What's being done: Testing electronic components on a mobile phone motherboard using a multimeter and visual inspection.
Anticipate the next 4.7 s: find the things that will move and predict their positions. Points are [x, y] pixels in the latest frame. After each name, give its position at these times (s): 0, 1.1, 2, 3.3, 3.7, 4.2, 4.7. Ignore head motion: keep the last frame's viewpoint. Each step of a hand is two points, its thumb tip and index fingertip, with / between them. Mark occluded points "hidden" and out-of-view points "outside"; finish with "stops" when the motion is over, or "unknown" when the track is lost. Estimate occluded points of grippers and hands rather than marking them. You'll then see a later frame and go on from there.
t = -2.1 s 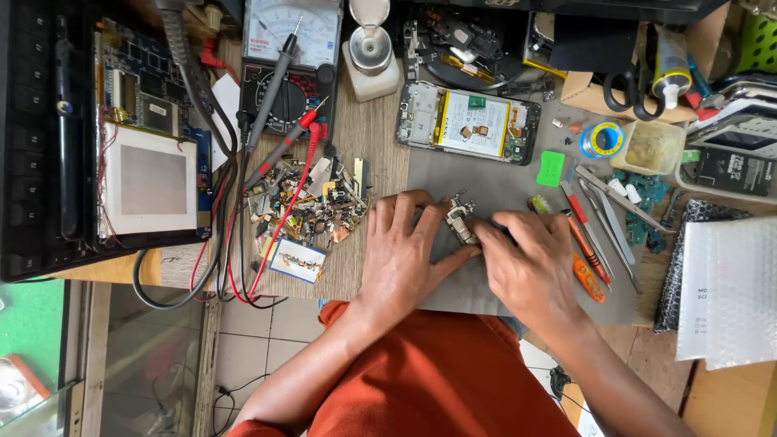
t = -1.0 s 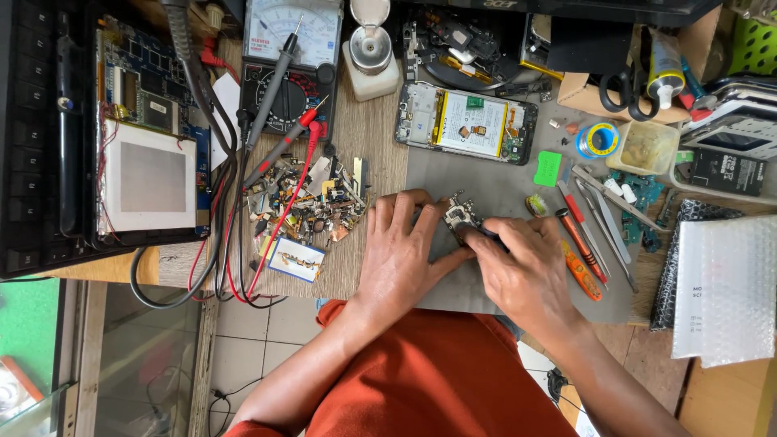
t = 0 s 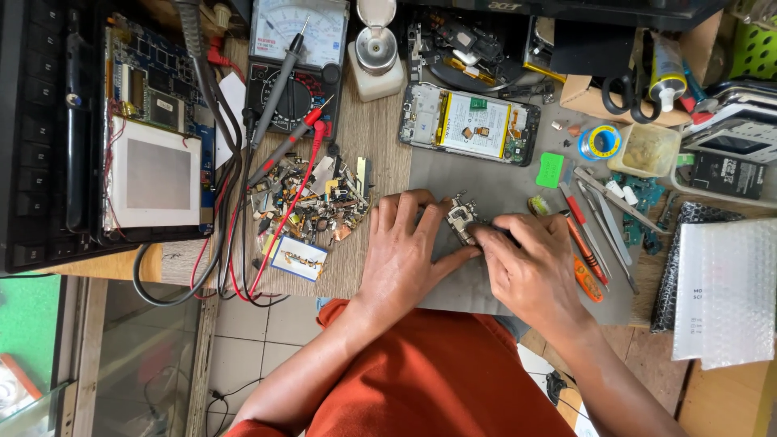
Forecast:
thin dark-handled hand tool: [498, 229] [494, 236] [499, 239] [497, 240] [496, 238] [484, 227] [481, 226]
right hand: [492, 235]/[478, 237] [486, 237]/[475, 243] [489, 241]/[476, 247] [491, 241]/[470, 244] [489, 239]/[471, 241] [474, 228]/[466, 236] [472, 229]/[464, 240]

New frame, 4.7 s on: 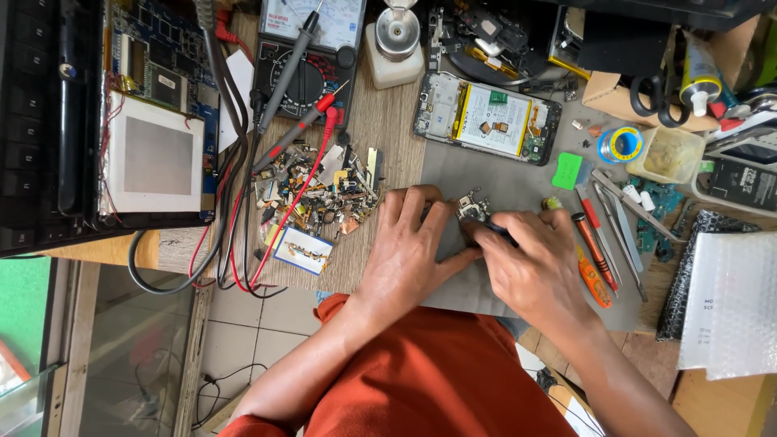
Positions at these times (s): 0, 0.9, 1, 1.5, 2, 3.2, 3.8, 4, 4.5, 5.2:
thin dark-handled hand tool: [497, 228] [489, 223] [502, 214] [500, 213] [503, 218] [501, 216] [505, 221] [508, 224] [495, 224] [505, 229]
right hand: [486, 230]/[478, 242] [481, 227]/[473, 238] [495, 218]/[482, 223] [493, 221]/[482, 221] [502, 208]/[486, 203] [495, 222]/[482, 223] [500, 225]/[485, 227] [498, 228]/[484, 230] [486, 228]/[478, 237] [501, 231]/[485, 239]

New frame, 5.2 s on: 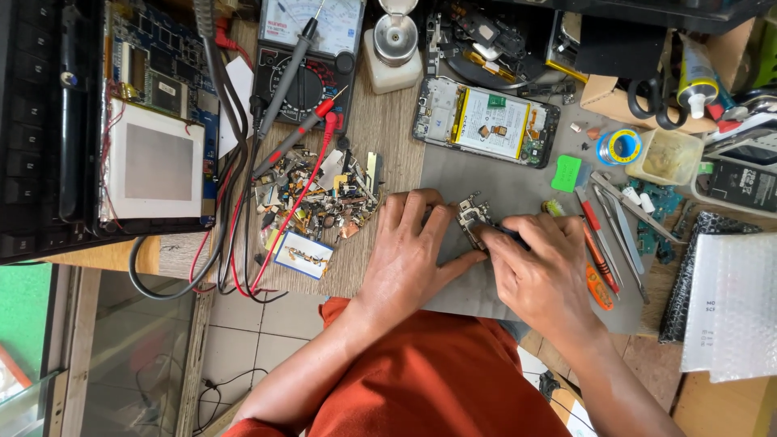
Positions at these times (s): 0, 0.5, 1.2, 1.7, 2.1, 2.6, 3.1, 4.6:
thin dark-handled hand tool: [505, 232] [502, 231] [494, 224] [501, 215] [511, 230] [516, 232] [523, 239] [516, 232]
right hand: [500, 234]/[485, 242] [494, 234]/[481, 242] [488, 228]/[477, 237] [494, 217]/[480, 221] [504, 235]/[491, 237] [504, 235]/[492, 238] [515, 243]/[497, 240] [511, 241]/[494, 242]

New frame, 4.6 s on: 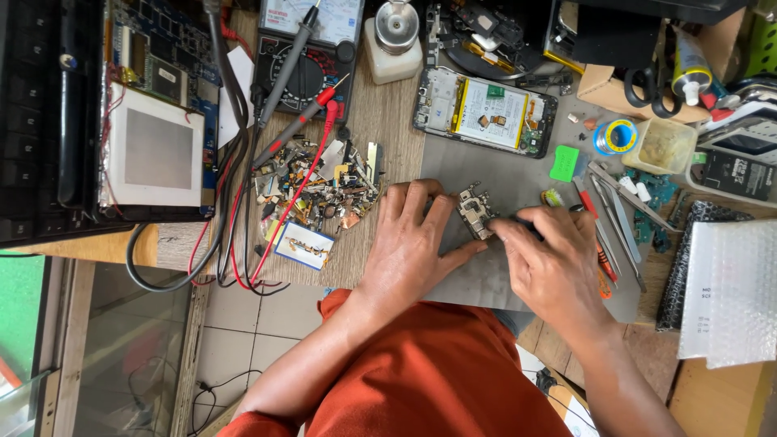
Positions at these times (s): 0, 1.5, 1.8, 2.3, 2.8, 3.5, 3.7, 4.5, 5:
thin dark-handled hand tool: [516, 220] [521, 216] [507, 227] [508, 223] [518, 230] [506, 236] [502, 240] [515, 229] [517, 231]
right hand: [511, 228]/[494, 229] [508, 225]/[497, 226] [496, 238]/[487, 240] [494, 232]/[488, 232] [508, 225]/[499, 220] [494, 231]/[487, 231] [490, 236]/[485, 235] [501, 234]/[492, 237] [515, 234]/[496, 236]

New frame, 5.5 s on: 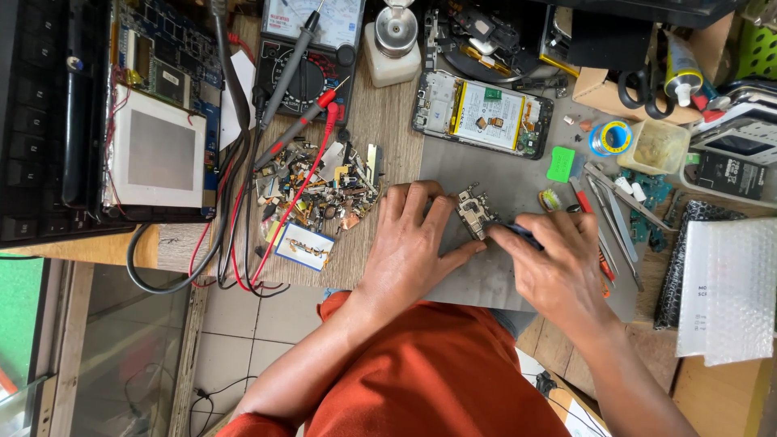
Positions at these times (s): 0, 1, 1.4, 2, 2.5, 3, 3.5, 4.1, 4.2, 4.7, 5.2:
thin dark-handled hand tool: [517, 229] [520, 227] [512, 233] [515, 214] [510, 207] [513, 217] [519, 232] [523, 250] [531, 243] [522, 248] [521, 251]
left hand: [474, 248]/[452, 205] [476, 247]/[450, 204] [476, 247]/[451, 205] [476, 246]/[451, 204] [475, 246]/[452, 203] [478, 245]/[452, 202] [481, 246]/[453, 205] [455, 232]/[459, 203] stops
right hand: [522, 232]/[496, 233] [521, 230]/[492, 230] [508, 236]/[485, 239] [508, 218]/[492, 222] [502, 208]/[487, 213] [508, 221]/[488, 220] [511, 235]/[492, 235] [518, 251]/[495, 249] [527, 245]/[503, 243] [519, 252]/[496, 249] [516, 252]/[493, 245]

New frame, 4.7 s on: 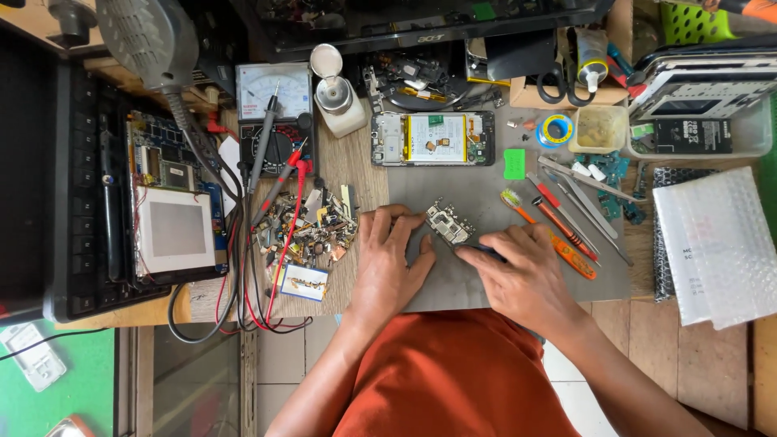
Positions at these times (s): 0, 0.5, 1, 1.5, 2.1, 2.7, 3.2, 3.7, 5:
left hand: [424, 242]/[423, 221] [426, 242]/[425, 222] [427, 242]/[427, 222] [427, 240]/[426, 220] [428, 239]/[426, 219] [433, 238]/[422, 215] [436, 240]/[421, 220] stops
right hand: [483, 252]/[462, 254] [481, 253]/[459, 251] [488, 245]/[463, 240] [489, 245]/[464, 240] [483, 251]/[463, 251] [476, 242]/[465, 244] [471, 240]/[463, 239] [473, 243]/[466, 243] [478, 239]/[466, 240]

